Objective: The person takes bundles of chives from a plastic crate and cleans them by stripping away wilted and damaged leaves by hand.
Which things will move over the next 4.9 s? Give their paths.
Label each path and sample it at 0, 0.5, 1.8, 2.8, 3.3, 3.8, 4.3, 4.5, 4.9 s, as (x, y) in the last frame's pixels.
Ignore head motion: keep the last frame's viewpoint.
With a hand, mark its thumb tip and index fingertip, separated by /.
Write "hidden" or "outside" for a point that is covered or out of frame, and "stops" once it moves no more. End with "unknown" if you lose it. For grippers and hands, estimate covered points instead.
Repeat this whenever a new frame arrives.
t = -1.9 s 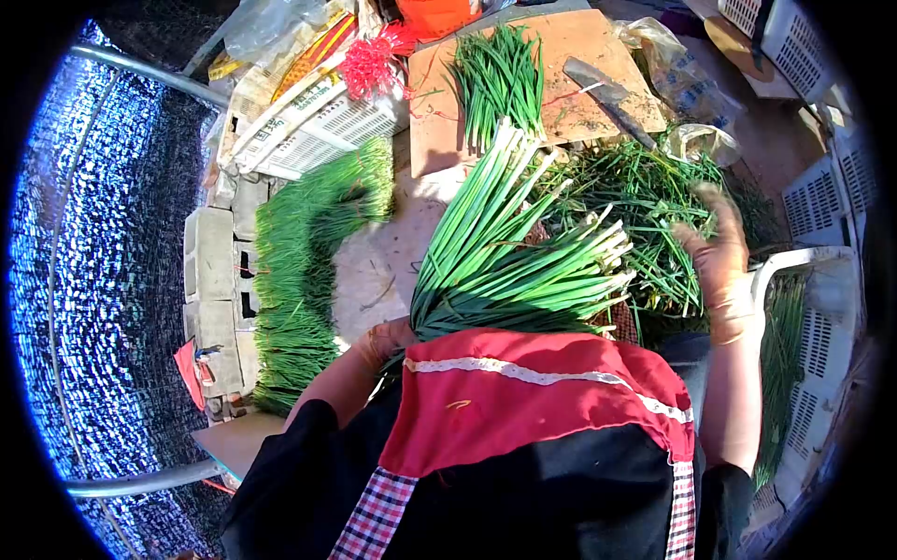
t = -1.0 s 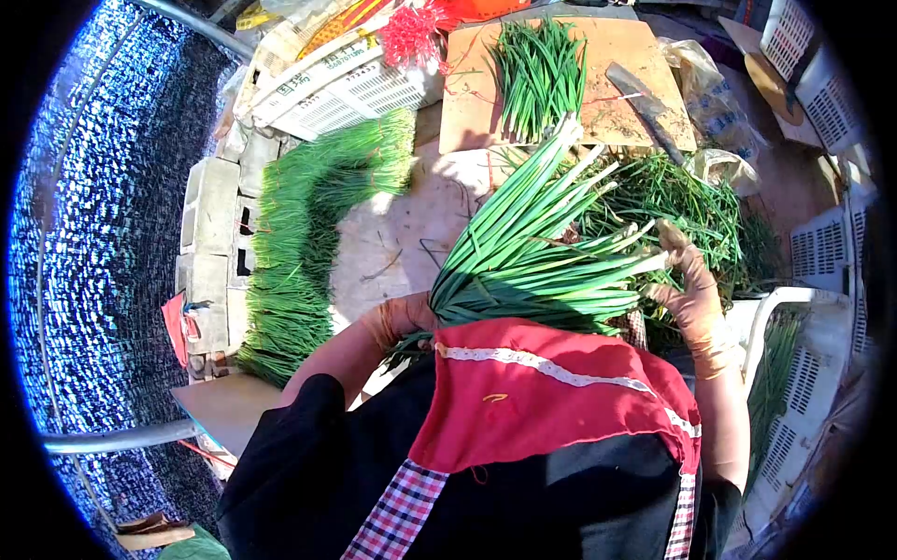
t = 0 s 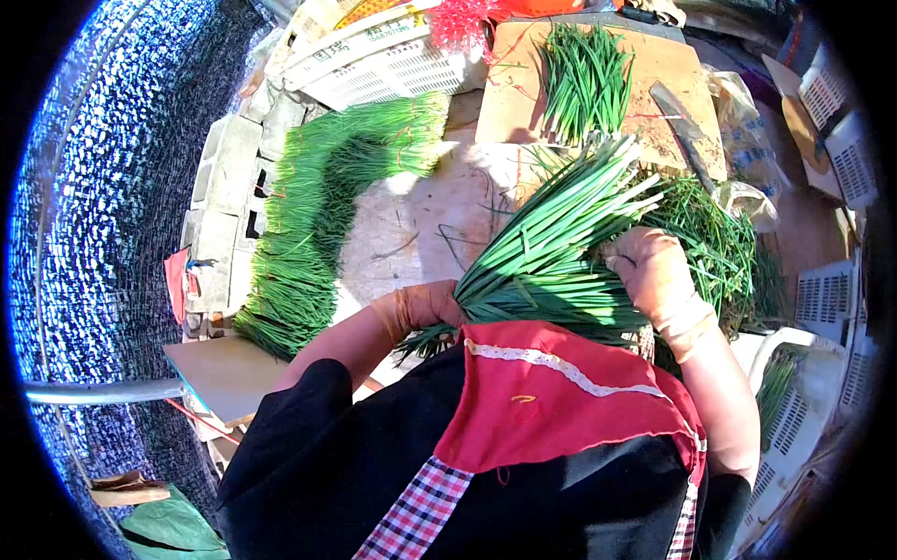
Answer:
large bunch of green chives: (547, 252) (557, 257) (566, 256) (567, 257) (567, 258) (553, 261) (557, 266) (561, 266) (548, 254)
left hand: (477, 340)/(506, 310) (477, 341)/(505, 309) (478, 333)/(501, 313) (484, 343)/(511, 312) (490, 340)/(518, 306) (490, 328)/(525, 286) (496, 329)/(517, 310) (491, 326)/(512, 307) (481, 329)/(505, 305)
right hand: (609, 269)/(613, 260) (730, 287)/(742, 268) (694, 304)/(701, 279) (745, 275)/(742, 267) (727, 266)/(731, 252) (668, 304)/(669, 297) (697, 326)/(703, 331) (738, 319)/(741, 324) (597, 294)/(596, 275)

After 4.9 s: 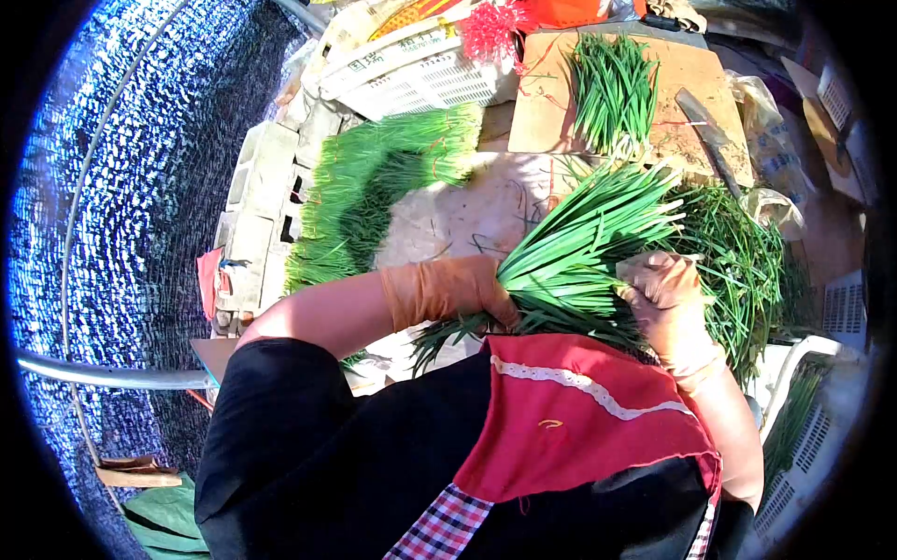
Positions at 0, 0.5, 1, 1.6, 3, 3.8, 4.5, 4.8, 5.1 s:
large bunch of green chives: (577, 255) (588, 261) (576, 255) (586, 259) (618, 259) (787, 283) (712, 102) (732, 117) (746, 138)
left hand: (510, 327)/(534, 306) (516, 314)/(523, 309) (513, 318)/(531, 305) (507, 324)/(529, 314) (553, 317)/(561, 311) (828, 252)/(838, 244) outside outside outside
right hand: (624, 294)/(624, 274) (780, 314)/(799, 301) (609, 293)/(606, 277) (770, 268)/(749, 251) (566, 332)/(587, 191) (793, 279)/(753, 199) (751, 320)/(727, 323) (784, 241)/(781, 212) (791, 272)/(799, 246)

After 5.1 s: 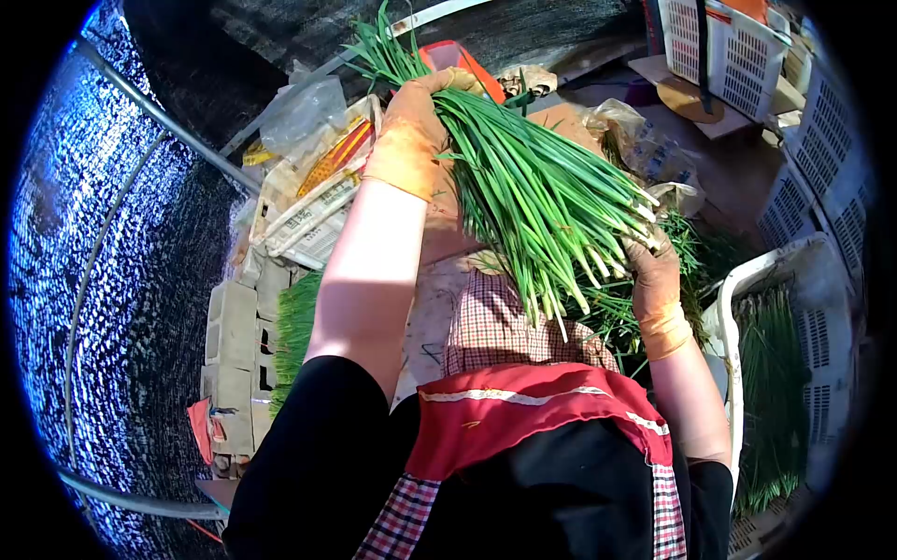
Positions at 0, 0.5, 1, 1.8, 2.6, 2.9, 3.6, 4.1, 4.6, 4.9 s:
large bunch of green chives: (530, 179) (536, 175) (554, 165) (553, 169) (544, 167) (536, 157) (516, 146) (523, 155) (530, 162) (530, 166)
left hand: (452, 73)/(463, 76) (478, 84)/(490, 74) (482, 73)/(495, 65) (472, 64)/(495, 67) (483, 80)/(495, 64) (470, 71)/(486, 65) (449, 47)/(471, 48) (465, 50)/(490, 56) (482, 55)/(506, 59) (485, 60)/(500, 66)
right hand: (627, 239)/(628, 217) (651, 252)/(652, 235) (701, 239)/(694, 229) (628, 239)/(634, 210) (638, 240)/(646, 233) (678, 277)/(685, 273) (641, 208)/(651, 176) (639, 223)/(652, 194) (620, 227)/(625, 207) (643, 212)/(640, 215)

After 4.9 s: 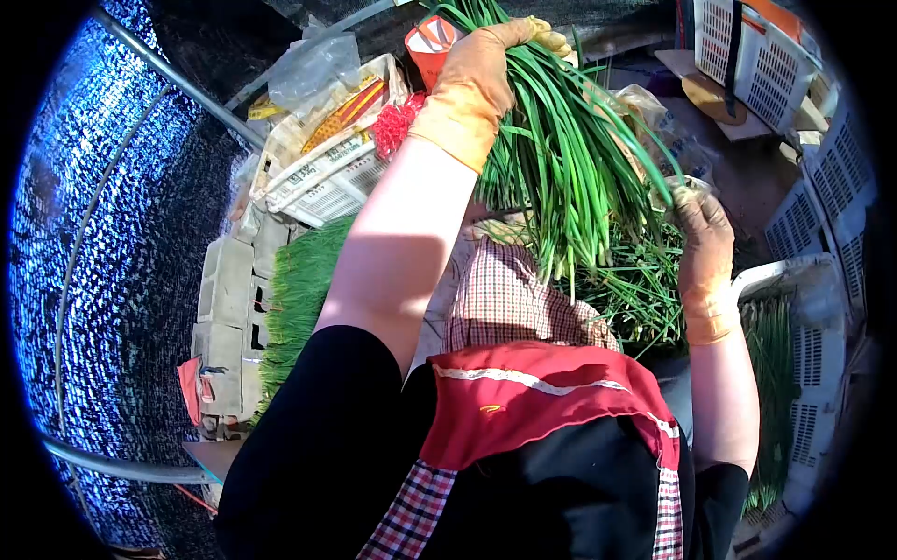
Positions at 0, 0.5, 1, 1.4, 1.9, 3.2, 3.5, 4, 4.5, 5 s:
large bunch of green chives: (566, 134) (594, 147) (588, 131) (589, 127) (590, 134) (549, 113) (555, 115) (540, 111) (547, 101) (567, 101)
left hand: (531, 21)/(545, 29) (560, 29)/(574, 42) (542, 15)/(552, 23) (566, 24)/(583, 37) (565, 28)/(572, 38) outside outside outside outside outside
right hand: (673, 199)/(670, 201) (710, 218)/(708, 214) (702, 302)/(708, 290) (645, 177)/(640, 184) (718, 247)/(718, 253) (689, 290)/(696, 284) (638, 238)/(649, 206) (678, 243)/(660, 242) (614, 260)/(621, 229) (635, 232)/(626, 228)

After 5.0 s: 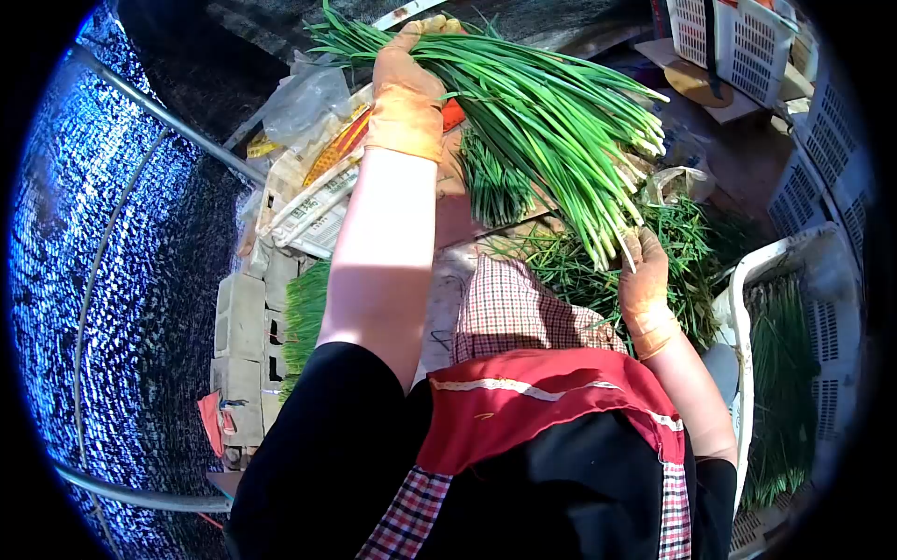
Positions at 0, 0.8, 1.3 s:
large bunch of green chives: (538, 112) (559, 97) (532, 98)
left hand: (415, 22)/(434, 20) (459, 37)/(464, 9) (386, 11)/(409, 4)
right hand: (624, 233)/(615, 230) (632, 243)/(623, 229) (652, 304)/(665, 271)

